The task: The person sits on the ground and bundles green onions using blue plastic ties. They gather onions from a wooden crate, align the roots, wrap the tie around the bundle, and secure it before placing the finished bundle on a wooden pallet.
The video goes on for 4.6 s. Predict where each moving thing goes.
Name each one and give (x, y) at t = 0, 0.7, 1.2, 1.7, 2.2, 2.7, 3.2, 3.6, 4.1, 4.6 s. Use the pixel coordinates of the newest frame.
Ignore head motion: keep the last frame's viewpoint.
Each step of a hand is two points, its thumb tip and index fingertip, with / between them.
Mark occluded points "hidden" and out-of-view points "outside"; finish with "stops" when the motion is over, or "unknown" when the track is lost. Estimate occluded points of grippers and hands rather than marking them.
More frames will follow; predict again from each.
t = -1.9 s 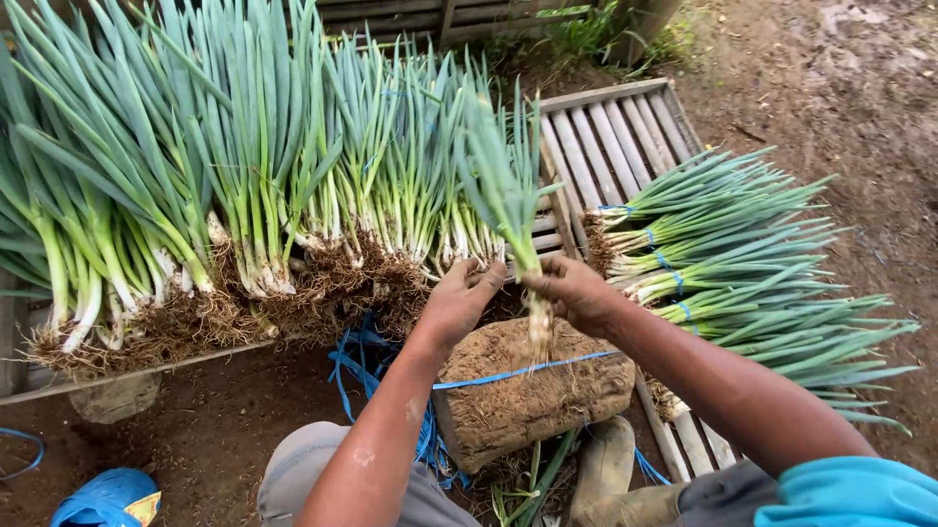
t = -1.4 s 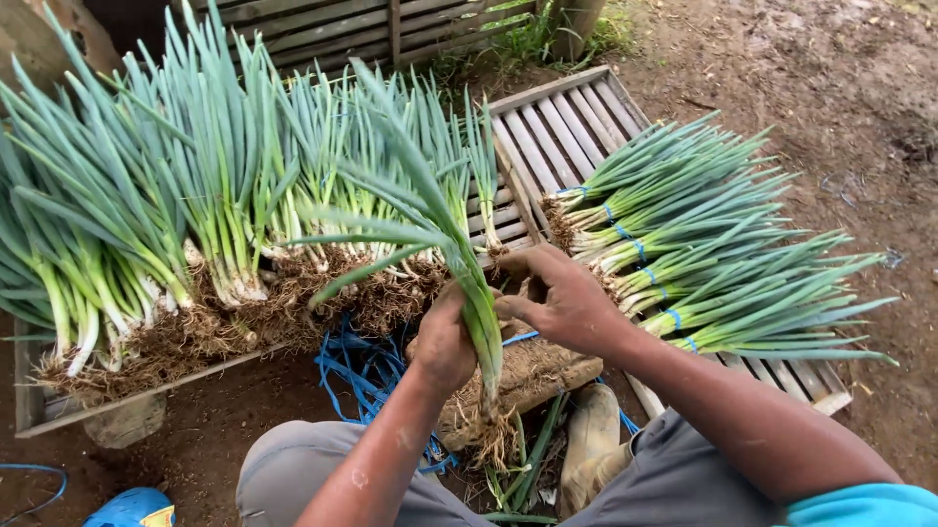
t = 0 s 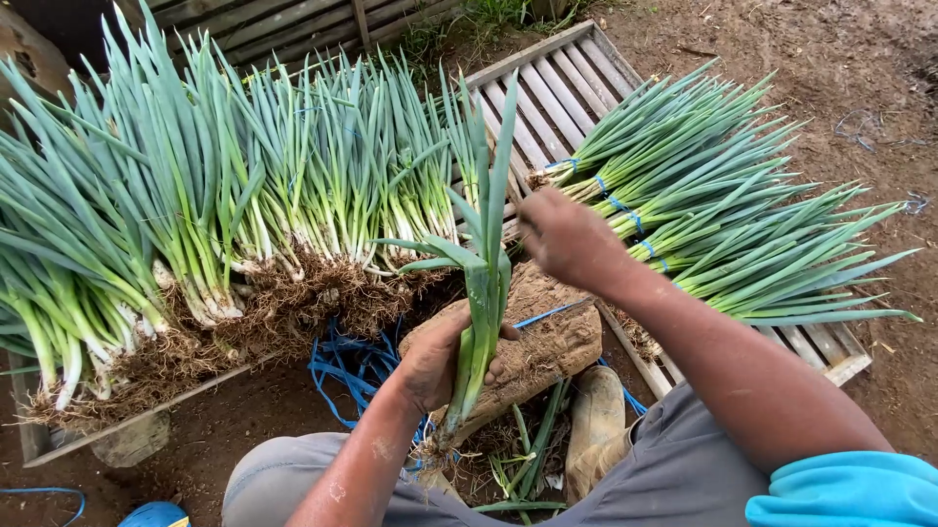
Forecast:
thick-stemmed green onion bunch: (487, 278) (456, 278) (430, 268) (394, 286) (382, 289) (430, 264) (489, 266) (494, 278) (498, 280) (495, 295)
left hand: (474, 301)/(502, 309) (476, 311)/(447, 292) (460, 283)/(441, 273) (381, 249)/(389, 247) (368, 240)/(364, 243) (432, 218)/(417, 217) (475, 228)/(453, 236) (466, 240)/(450, 243) (474, 254)/(448, 261) (396, 250)/(378, 244)
right hand: (517, 228)/(521, 230) (676, 383)/(669, 373) (473, 372)/(477, 360) (476, 386)/(487, 371) (468, 378)/(478, 383) (483, 372)/(499, 361) (512, 359)/(531, 353) (523, 362)/(537, 355) (526, 379)/(541, 364) (573, 326)/(578, 309)

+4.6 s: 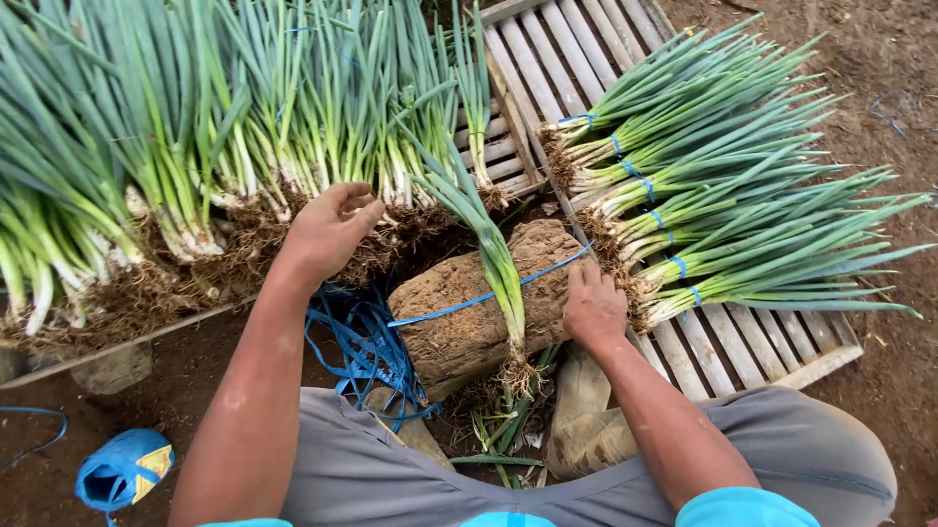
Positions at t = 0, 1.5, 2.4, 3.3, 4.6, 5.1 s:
thin-stemmed green onion bunch: (475, 102) (505, 21) (369, 229) (325, 220) (506, 151) (554, 148)
left hand: (385, 201)/(367, 192) (397, 227)/(383, 194) (379, 244)/(407, 228) (316, 213)/(321, 202) (400, 233)/(406, 220) (334, 221)/(342, 212)
right hand: (567, 295)/(574, 279) (487, 97)/(493, 87) (430, 325)/(437, 282) (476, 428)/(480, 413) (493, 233)/(485, 218) (510, 221)/(508, 203)

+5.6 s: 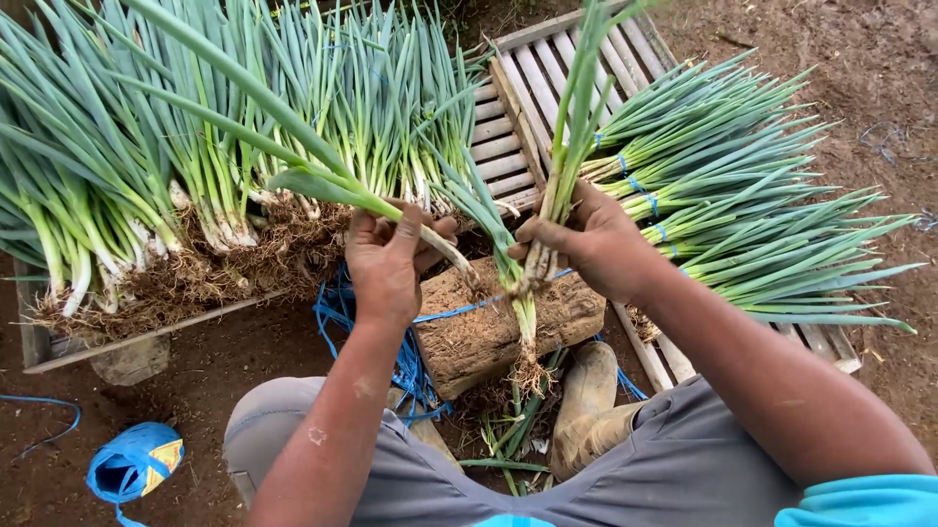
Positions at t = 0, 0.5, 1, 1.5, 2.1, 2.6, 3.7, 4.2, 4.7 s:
thin-stemmed green onion bunch: (569, 154) (473, 187) (469, 209) (375, 216) (293, 208) (304, 207) (249, 200) (333, 204) (327, 200)
left hand: (410, 203)/(401, 201) (487, 233)/(484, 223) (495, 247)/(493, 239) (399, 206)/(420, 208) (313, 191)/(328, 183) (318, 192)/(336, 183) (259, 191)/(285, 197) (363, 199)/(381, 214) (351, 194)/(373, 207)
right hand: (529, 231)/(534, 214) (493, 266)/(488, 250) (500, 292)/(491, 260) (481, 289)/(488, 255) (496, 313)/(489, 278) (533, 254)/(532, 235) (500, 392)/(497, 405) (496, 375)/(501, 332) (491, 370)/(495, 363)

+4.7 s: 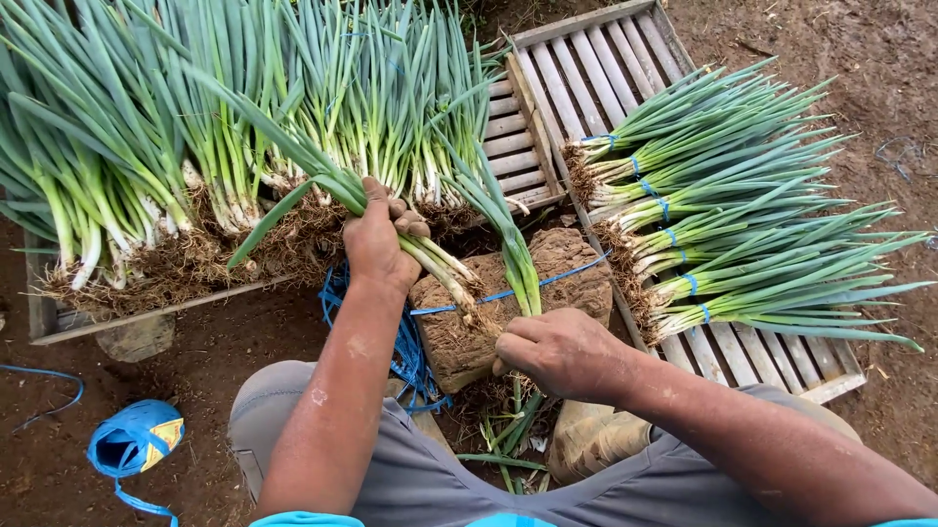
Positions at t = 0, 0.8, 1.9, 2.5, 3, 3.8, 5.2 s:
thin-stemmed green onion bunch: (340, 184) (327, 183) (356, 197) (350, 200) (340, 200) (429, 218) (531, 226)
left hand: (364, 179)/(385, 194) (336, 172)/(366, 175) (364, 177)/(385, 181) (356, 180)/(376, 184) (342, 180)/(360, 185) (434, 188)/(432, 190) (540, 178)/(512, 174)
right hand: (497, 362)/(501, 355) (493, 318)/(493, 270) (499, 318)/(501, 333) (502, 332)/(500, 339) (491, 367)/(509, 334) (509, 327)/(512, 308) (550, 322)/(561, 306)

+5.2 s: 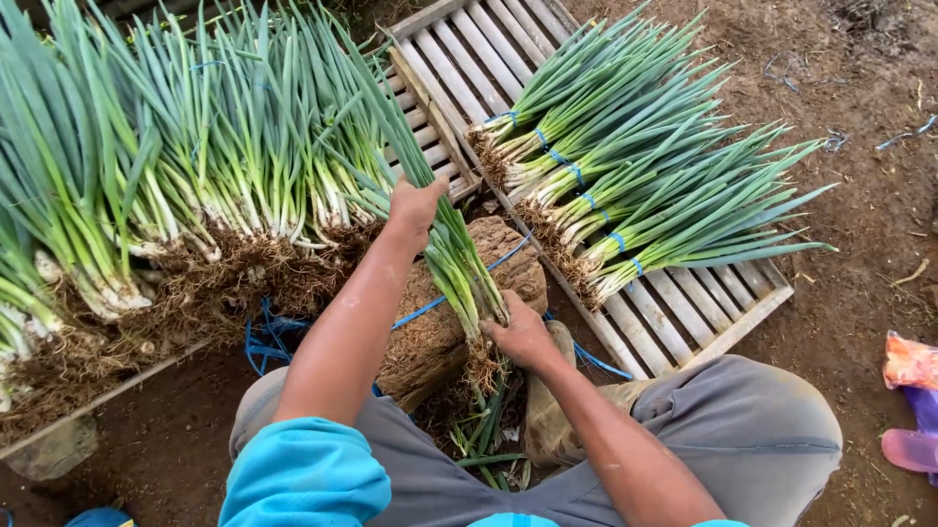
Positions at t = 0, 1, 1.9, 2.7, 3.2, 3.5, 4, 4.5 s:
thick-stemmed green onion bunch: (443, 271) (443, 271) (449, 281) (436, 275) (416, 291) stops
thin-stemmed green onion bunch: (447, 227) (464, 260) (460, 260) (454, 252) (438, 262) stops
left hand: (445, 176)/(419, 176) (405, 201)/(380, 205) (476, 324)/(451, 305) (465, 327)/(449, 307) (453, 339)/(429, 316) (446, 336)/(426, 311) (454, 332)/(436, 316) (435, 338)/(426, 320)
right hand: (485, 321)/(494, 301) (483, 305)/(491, 289) (483, 321)/(486, 298) (475, 332)/(481, 282) (465, 344)/(461, 295) (455, 340)/(455, 294) (465, 323)/(464, 293) (458, 323)/(457, 293)

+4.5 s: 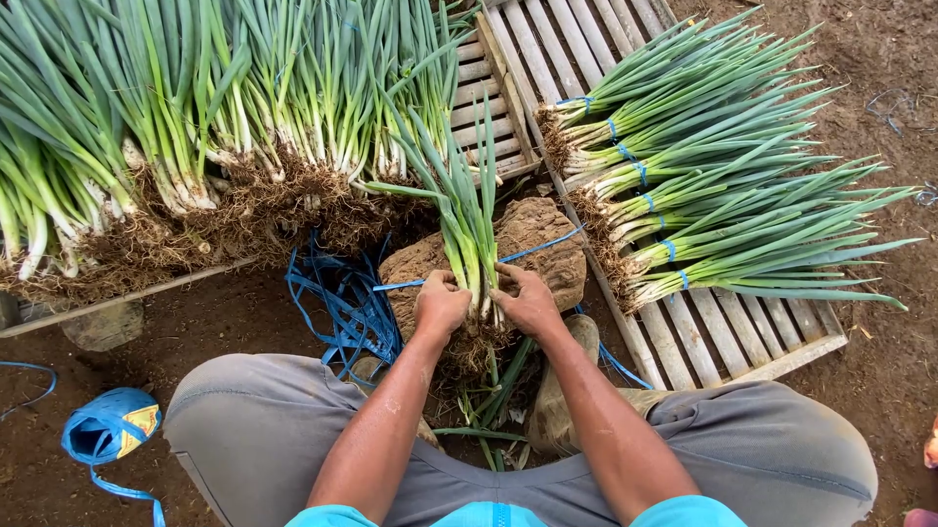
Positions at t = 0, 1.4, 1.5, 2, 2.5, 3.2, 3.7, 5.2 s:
thick-stemmed green onion bunch: (462, 239) (464, 236) (465, 236) (468, 232) (464, 235) (464, 238) (463, 233) (441, 205)
thin-stemmed green onion bunch: (481, 234) (480, 230) (482, 231) (487, 226) (488, 227) (486, 232) (486, 227) (462, 195)
left hand: (466, 301)/(460, 284) (494, 300)/(464, 278) (493, 302)/(464, 279) (491, 301)/(463, 280) (490, 301)/(463, 279) (492, 287)/(465, 276) (494, 290)/(463, 277) (356, 254)/(351, 247)
right hand: (492, 292)/(496, 263) (498, 278)/(494, 265) (506, 278)/(498, 268) (505, 295)/(506, 271) (516, 272)/(526, 242) (498, 265)/(506, 252) (487, 273)/(497, 268) (426, 230)/(431, 218)

